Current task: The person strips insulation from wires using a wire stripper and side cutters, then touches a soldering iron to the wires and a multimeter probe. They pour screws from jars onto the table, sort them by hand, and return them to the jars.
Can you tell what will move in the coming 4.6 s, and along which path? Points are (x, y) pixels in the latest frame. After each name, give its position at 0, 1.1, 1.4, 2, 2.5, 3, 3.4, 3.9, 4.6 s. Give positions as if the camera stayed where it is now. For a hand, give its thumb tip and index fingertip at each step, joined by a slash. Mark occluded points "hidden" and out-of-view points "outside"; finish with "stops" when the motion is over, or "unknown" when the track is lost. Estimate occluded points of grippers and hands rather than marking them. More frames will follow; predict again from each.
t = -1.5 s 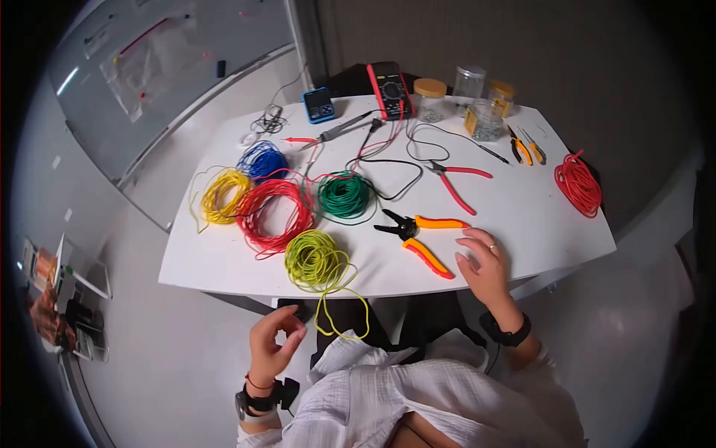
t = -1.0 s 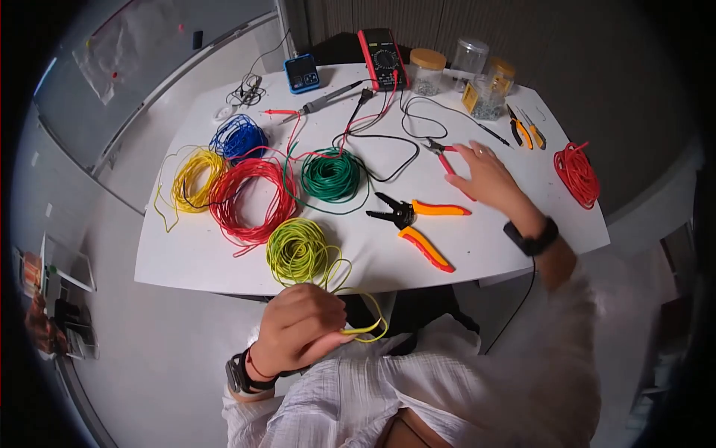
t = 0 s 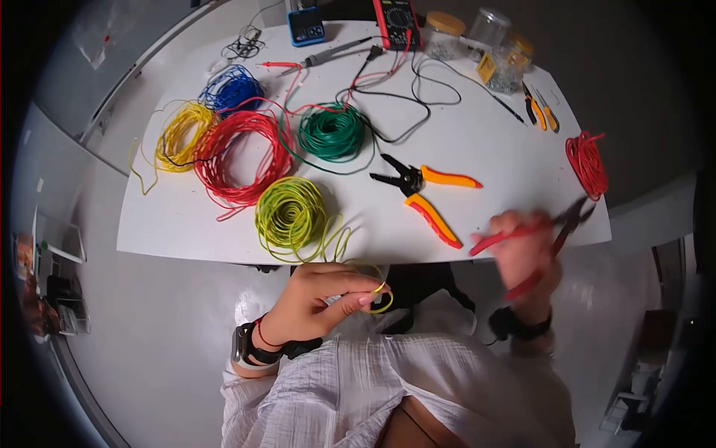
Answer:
red-handled side cutters: (550, 237) (436, 321) (530, 304) (443, 285) (501, 246) (527, 282) (495, 283) (614, 251) (638, 300)
left hand: (368, 302)/(378, 290) (387, 293)/(395, 290) (396, 291)/(403, 288) (374, 267)/(374, 265) (384, 325)/(381, 275) (211, 230)/(206, 220) (231, 203)/(228, 200) (184, 205)/(193, 191) (250, 236)/(252, 230)
right hand: (553, 251)/(530, 215) (423, 332)/(405, 324) (489, 323)/(496, 283) (432, 303)/(437, 257) (490, 258)/(510, 208) (505, 271)/(527, 219) (497, 257)/(516, 225) (604, 260)/(583, 180) (604, 294)/(625, 206)

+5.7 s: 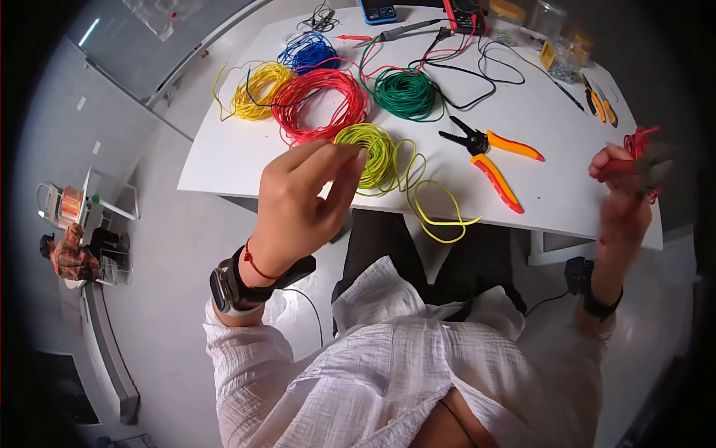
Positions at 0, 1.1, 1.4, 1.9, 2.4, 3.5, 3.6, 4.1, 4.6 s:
red-handled side cutters: (640, 174) (532, 227) (530, 228) (513, 228) (489, 230) (481, 246) (479, 247) (479, 258) (475, 264)
left hand: (356, 160)/(354, 156) (442, 213)/(446, 196) (433, 208)/(437, 194) (437, 207)/(440, 196) (444, 214)/(446, 206) (437, 229)/(443, 228) (440, 228)/(437, 232) (440, 239)/(438, 240) (439, 249)/(438, 250)
right hand: (603, 194)/(607, 149) (522, 242)/(529, 208) (520, 244)/(528, 208) (507, 247)/(517, 212) (488, 256)/(496, 221) (477, 273)/(485, 234) (476, 273)/(484, 234) (479, 280)/(488, 244) (479, 283)/(487, 252)

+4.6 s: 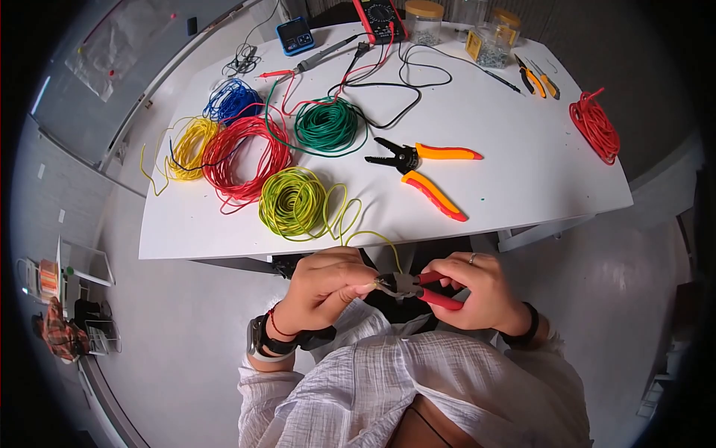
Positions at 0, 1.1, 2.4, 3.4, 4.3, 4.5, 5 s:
red-handled side cutters: (422, 287) (452, 259) (300, 240) (297, 245) (300, 249) (303, 251) (319, 261)
large red wire coil: (246, 158) (246, 158) (238, 163) (229, 165) stops
left hand: (372, 288)/(372, 288) (342, 291)/(318, 249) (238, 230)/(236, 222) (244, 240)/(240, 234) (246, 244)/(244, 239) unknown
right hand: (431, 303)/(430, 273) (438, 283)/(441, 262) (302, 269)/(316, 237) (302, 273)/(304, 233) (312, 268)/(307, 234) (313, 266)/(310, 240) (317, 273)/(312, 243)

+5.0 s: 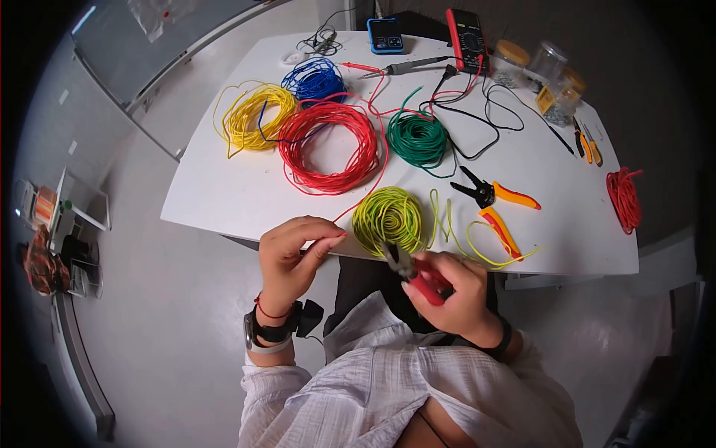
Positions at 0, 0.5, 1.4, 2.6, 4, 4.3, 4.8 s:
red-handled side cutters: (415, 276) (618, 243) (488, 211) (483, 223) (365, 218) (331, 194) (322, 193)
yellow wire coil: (257, 116) (257, 116) (257, 116) (257, 116) (256, 118) (250, 121) (236, 123)
left hand: (338, 240)/(338, 235) (377, 141)/(381, 107) (464, 184)/(463, 176) (449, 206)/(456, 194) (255, 171)/(261, 158) (260, 184)/(261, 168) (258, 187)/(258, 169)
right hand: (407, 286)/(415, 258) (594, 262)/(583, 263) (485, 239)/(501, 214) (483, 245)/(502, 225) (375, 249)/(392, 217) (341, 229)/(355, 188) (331, 226)/(346, 186)

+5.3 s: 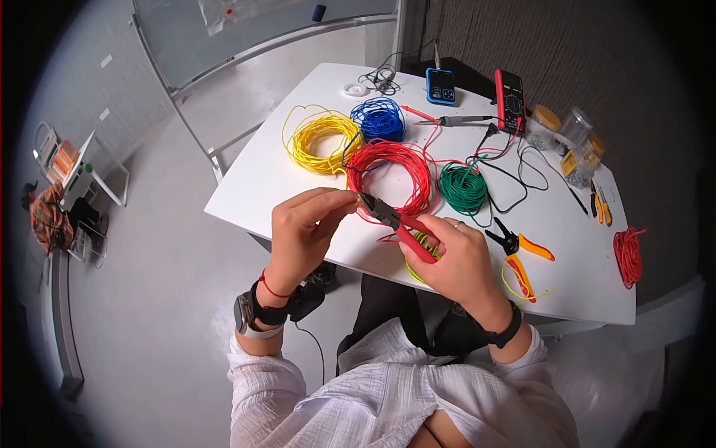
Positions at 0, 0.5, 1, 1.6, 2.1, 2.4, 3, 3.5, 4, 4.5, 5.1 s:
red-handled side cutters: (401, 225) (424, 217) (437, 211) (422, 193) (426, 196) (426, 195) (424, 197) (424, 199) (425, 204) (523, 319) (598, 297)
left hand: (350, 209)/(355, 194) (345, 196)/(349, 183) (349, 135)/(349, 131) (367, 173)/(375, 162) (371, 178)/(381, 166) (372, 176)/(378, 170) (378, 179)/(382, 171) (376, 179)/(381, 171) (380, 183)/(385, 176) (335, 145)/(341, 130) (380, 301)/(395, 295)
right hand: (406, 247)/(420, 227) (422, 243)/(433, 221) (432, 239)/(444, 219) (419, 223)/(430, 209) (422, 226)/(431, 213) (423, 224)/(432, 217) (423, 227)/(430, 219) (422, 227)/(428, 215) (422, 232)/(428, 219) (486, 344)/(481, 314) (589, 304)/(583, 294)

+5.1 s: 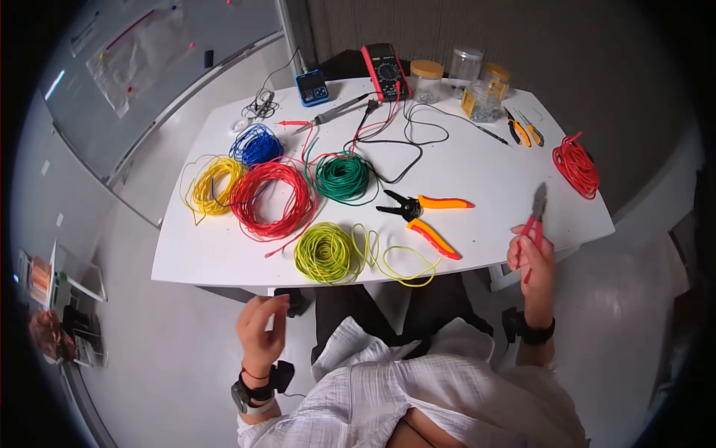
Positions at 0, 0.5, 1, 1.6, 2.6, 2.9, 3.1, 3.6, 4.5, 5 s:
red-handled side cutters: (533, 227) (507, 184) (514, 190) stops
orange-handled wire stripper: (420, 214) (420, 214) (420, 214) (449, 195) (436, 286) (436, 287) (437, 289) (435, 292) (437, 286) (476, 208)
left hand: (280, 309)/(283, 300) (347, 314)/(350, 302) (424, 287)/(428, 266) (379, 280)/(381, 270) (400, 278)/(401, 274) (398, 281)/(400, 274) (398, 282)/(401, 276) (399, 286)/(401, 280) (395, 285)/(399, 279) (399, 303)/(406, 280)
right hand: (525, 238)/(514, 230) (508, 202)/(519, 178) (435, 244)/(437, 192) (466, 219)/(456, 184) (438, 309)/(440, 265) (441, 308)/(446, 262) (442, 309)/(446, 262) (442, 312)/(445, 264) (446, 305)/(449, 259) (484, 229)/(486, 198)

